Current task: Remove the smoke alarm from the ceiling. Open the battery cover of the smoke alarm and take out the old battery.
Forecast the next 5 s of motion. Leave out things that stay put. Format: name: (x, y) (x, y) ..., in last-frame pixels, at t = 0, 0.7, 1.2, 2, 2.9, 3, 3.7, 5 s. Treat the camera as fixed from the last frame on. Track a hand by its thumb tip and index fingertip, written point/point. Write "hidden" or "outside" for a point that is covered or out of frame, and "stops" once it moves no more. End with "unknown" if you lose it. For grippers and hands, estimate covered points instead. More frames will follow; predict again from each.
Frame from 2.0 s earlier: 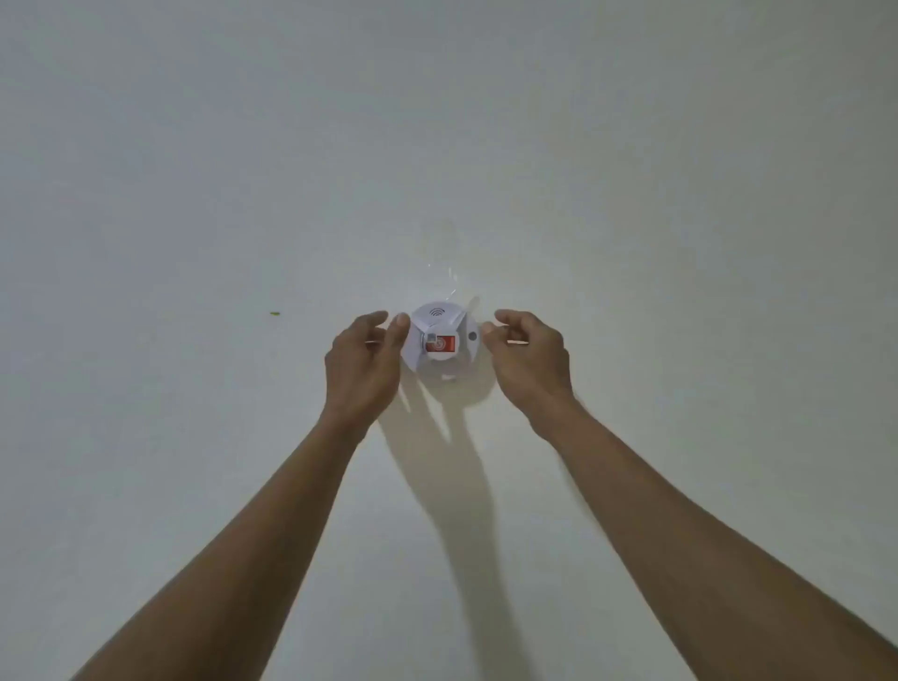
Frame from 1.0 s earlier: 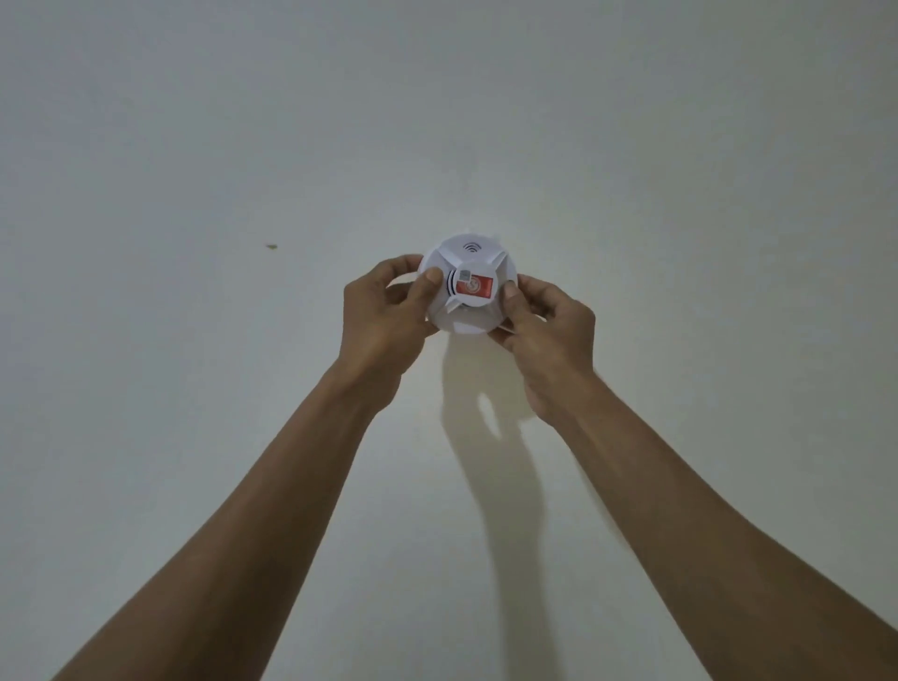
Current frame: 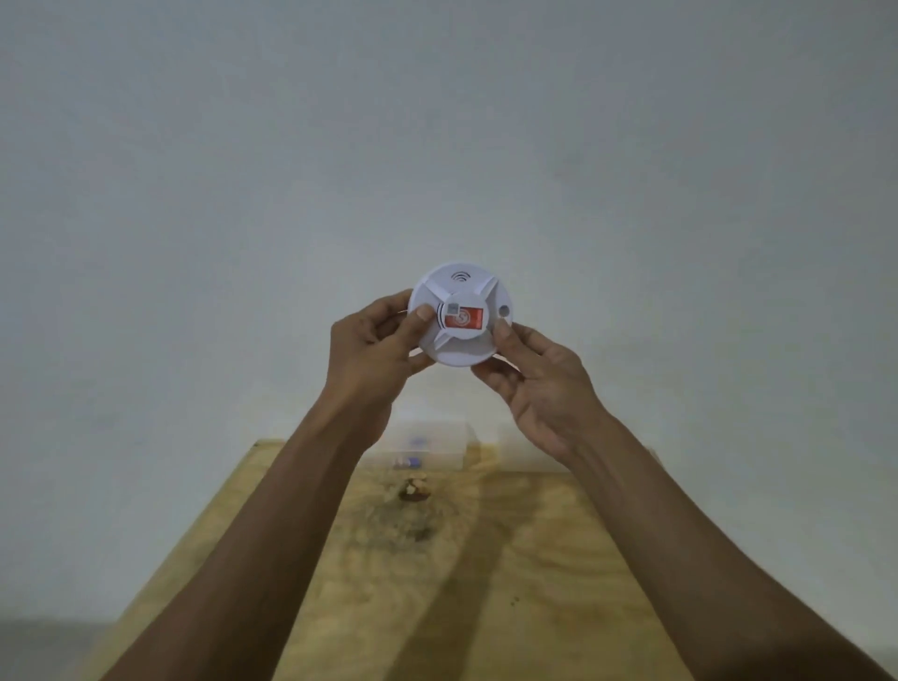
round white smoke alarm: (460, 313) (452, 440) (456, 536) (454, 544) stops
white battery cover plate: hidden hidden (455, 524) (454, 535) (458, 536) (460, 536) (517, 498) (514, 517)
left hand: (424, 310)/(428, 298) (454, 445)/(448, 430) (447, 572)/(453, 506) (472, 579)/(457, 501) (472, 575)/(459, 509) (470, 575)/(458, 506) stops
right hand: (496, 325)/(478, 323) (464, 482)/(484, 409) (464, 605)/(470, 515) (442, 552)/(447, 499) (463, 567)/(442, 516) (464, 570)/(446, 514) (513, 521)/(519, 486) (480, 569)/(465, 543)

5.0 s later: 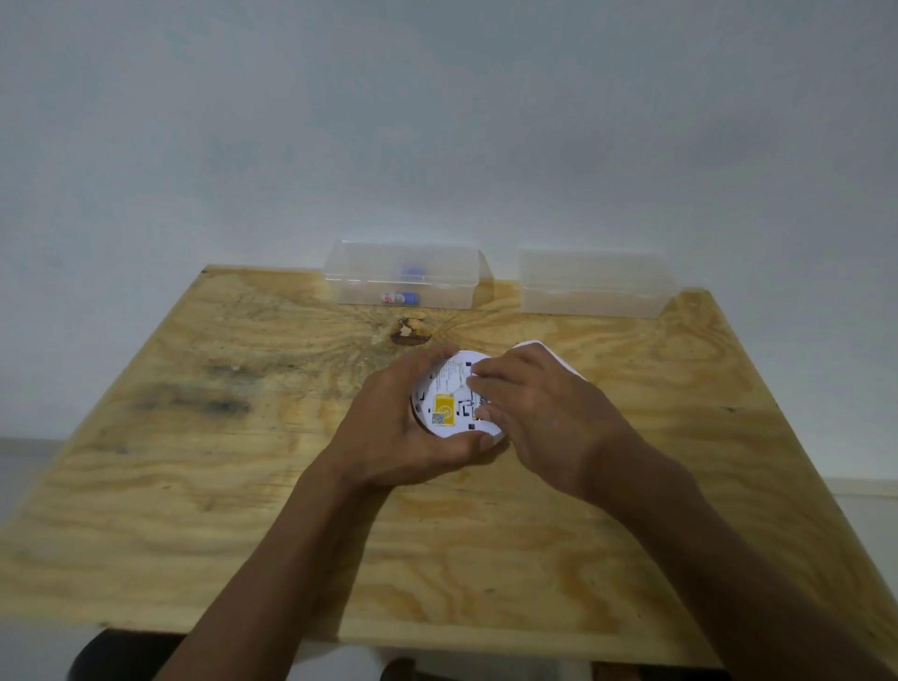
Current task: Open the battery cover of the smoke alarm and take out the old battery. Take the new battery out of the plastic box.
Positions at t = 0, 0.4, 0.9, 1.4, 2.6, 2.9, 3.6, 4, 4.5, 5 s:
white AA battery: hidden hidden (477, 397) (537, 371) (543, 361) (564, 386) hidden hidden (680, 334) (634, 355)
white AA battery: hidden hidden hidden (494, 397) (549, 372) (567, 399) hidden hidden hidden hidden
left hand: (491, 433)/(463, 348) (493, 432)/(471, 349) (488, 431)/(458, 347) (496, 434)/(457, 344) (493, 436)/(461, 350) (485, 443)/(457, 351) (558, 293)/(558, 241) (556, 294)/(546, 252) (556, 291)/(542, 257) (554, 292)/(543, 261)
right hand: (495, 426)/(478, 396) (519, 428)/(480, 391) (488, 384)/(475, 367) (502, 368)/(495, 374) (547, 326)/(517, 323) (542, 319)/(544, 354) (650, 285)/(639, 313) (655, 281)/(646, 300) (663, 278)/(652, 288) (614, 288)/(605, 310)

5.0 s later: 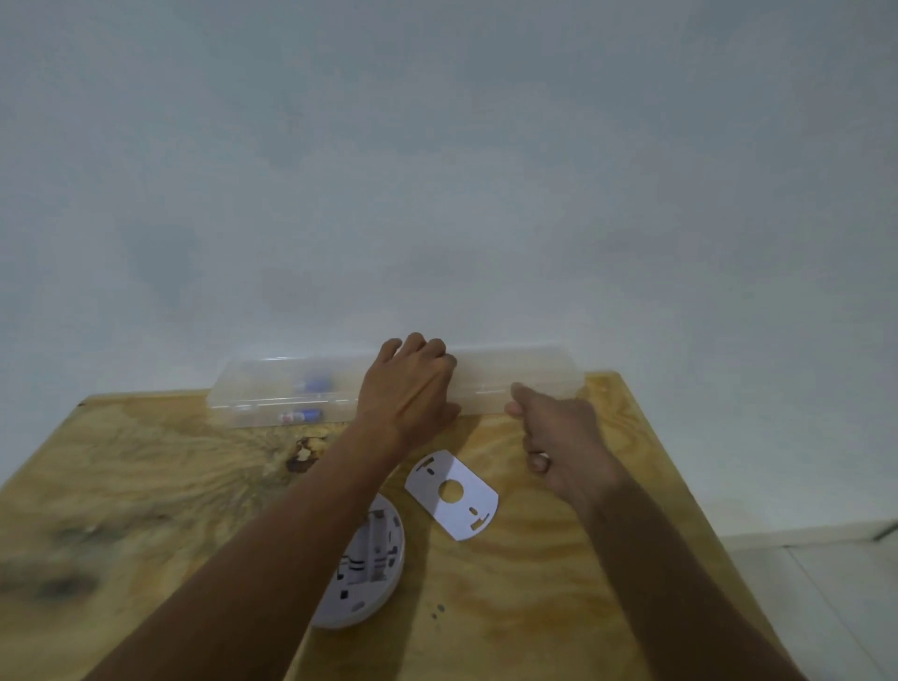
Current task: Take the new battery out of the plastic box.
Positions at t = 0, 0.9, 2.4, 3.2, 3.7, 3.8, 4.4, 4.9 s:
white AA battery: (542, 458) (485, 357) (490, 401) stops
left hand: (458, 395)/(446, 362) (451, 421)/(451, 319) (469, 389)/(455, 374) (439, 401)/(433, 358) (237, 428)/(217, 374) (234, 424)/(221, 369) (250, 413)/(236, 364) (237, 402)/(232, 354)
right hand: (514, 389)/(510, 411) (480, 379)/(461, 348) (550, 387)/(550, 367) (495, 385)/(491, 374) (340, 399)/(352, 413) (338, 399)/(350, 411) (360, 403)/(348, 386) (251, 414)/(246, 413)

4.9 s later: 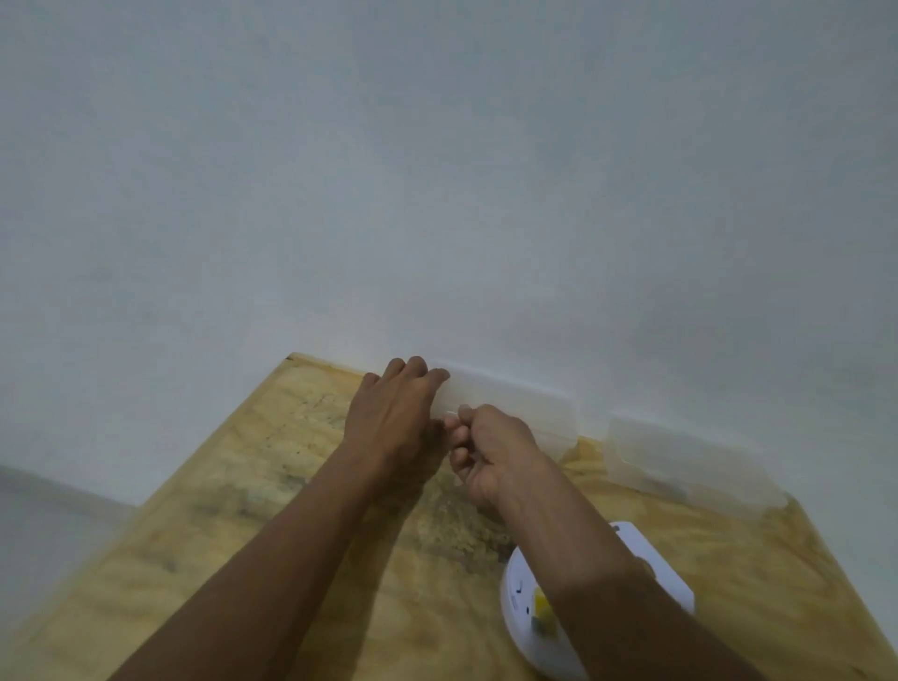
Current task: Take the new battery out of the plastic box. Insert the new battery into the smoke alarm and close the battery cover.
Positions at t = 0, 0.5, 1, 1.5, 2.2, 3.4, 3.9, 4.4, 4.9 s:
blue AA battery: hidden hidden hidden hidden hidden (691, 545) (693, 563) (621, 531) (579, 596)
clear plastic lidded box: (497, 413) (502, 409) (510, 402) (512, 402) (502, 416) (502, 417) (512, 425) stops
left hand: (448, 407)/(447, 360) (443, 409)/(446, 345) (452, 410)/(450, 314) (441, 401)/(450, 308) (452, 422)/(447, 351) (474, 418)/(463, 383) (544, 499)/(519, 439) outside/(566, 533) (579, 673)/(564, 543)
right hand: (457, 422)/(445, 418) (467, 388)/(461, 400) (465, 384)/(478, 425) (456, 377)/(480, 418) (542, 412)/(550, 396) (701, 518)/(668, 515) (707, 550)/(682, 536) (663, 529)/(649, 526) (595, 639)/(577, 602)

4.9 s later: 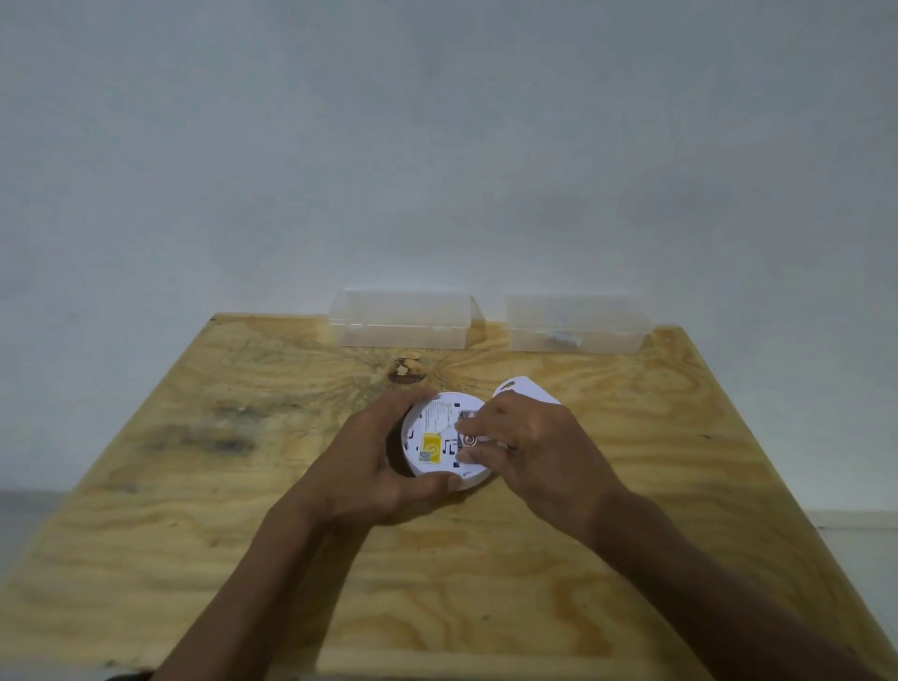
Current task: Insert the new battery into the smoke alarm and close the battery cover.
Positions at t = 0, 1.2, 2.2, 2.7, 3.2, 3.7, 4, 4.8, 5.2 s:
white battery cover plate: (526, 397) (526, 397) (526, 397) (526, 397) (526, 397) (526, 397) (530, 406) (499, 384) (476, 421)
blue AA battery: hidden (559, 438) (481, 433) (479, 440) (479, 440) (481, 433) (481, 433) (481, 434) hidden
left hand: (458, 478)/(443, 393) (453, 476)/(438, 388) (463, 476)/(454, 390) (462, 477)/(448, 393) (459, 477)/(447, 395) (473, 474)/(467, 399) (469, 482)/(458, 396) (466, 477)/(464, 394) (476, 479)/(469, 396)
right hand: (464, 450)/(456, 432) (535, 393)/(522, 390) (467, 394)/(479, 403) (480, 412)/(492, 426) (470, 418)/(484, 429) (495, 398)/(501, 394) (507, 410)/(547, 394) (502, 384)/(515, 357) (470, 466)/(476, 401)

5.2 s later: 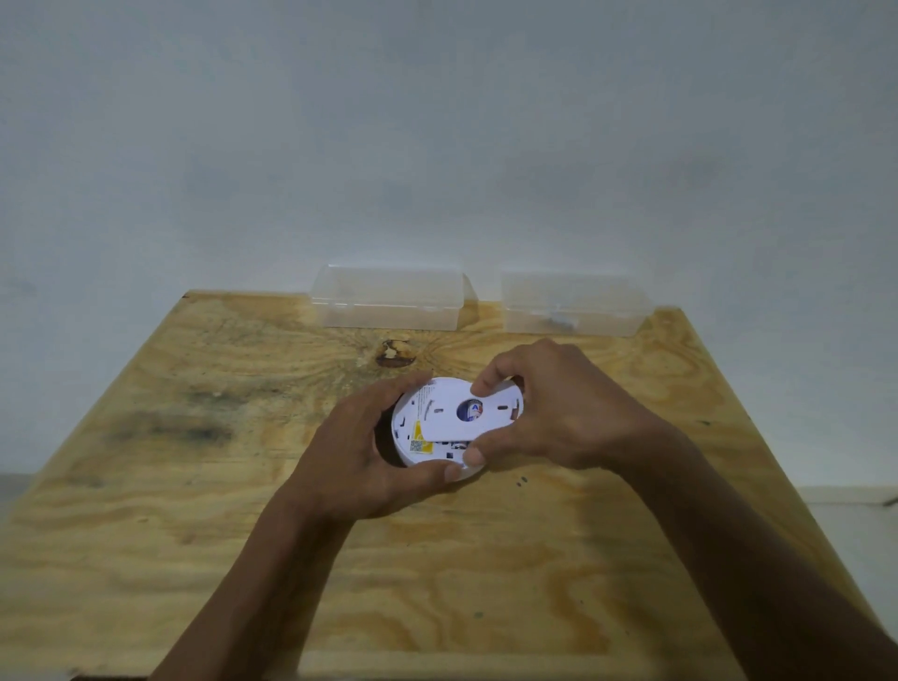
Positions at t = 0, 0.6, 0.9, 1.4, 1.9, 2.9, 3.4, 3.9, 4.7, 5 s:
white battery cover plate: (470, 410) (466, 407) (456, 406) (443, 416) (438, 412) (444, 419) stops
left hand: (471, 473)/(463, 385) (467, 470)/(464, 380) (461, 468)/(454, 371) (461, 470)/(451, 389) (457, 467)/(442, 377) (463, 473)/(446, 384) (460, 473)/(450, 386) (466, 475)/(453, 387) (466, 474)/(449, 385) (465, 472)/(448, 381)
right hand: (463, 459)/(470, 389) (459, 437)/(450, 401) (458, 431)/(435, 395) (446, 439)/(419, 402) (442, 431)/(418, 388) (449, 447)/(445, 384) (450, 447)/(443, 384) (452, 449)/(446, 387) (450, 443)/(422, 415) (451, 442)/(420, 416)

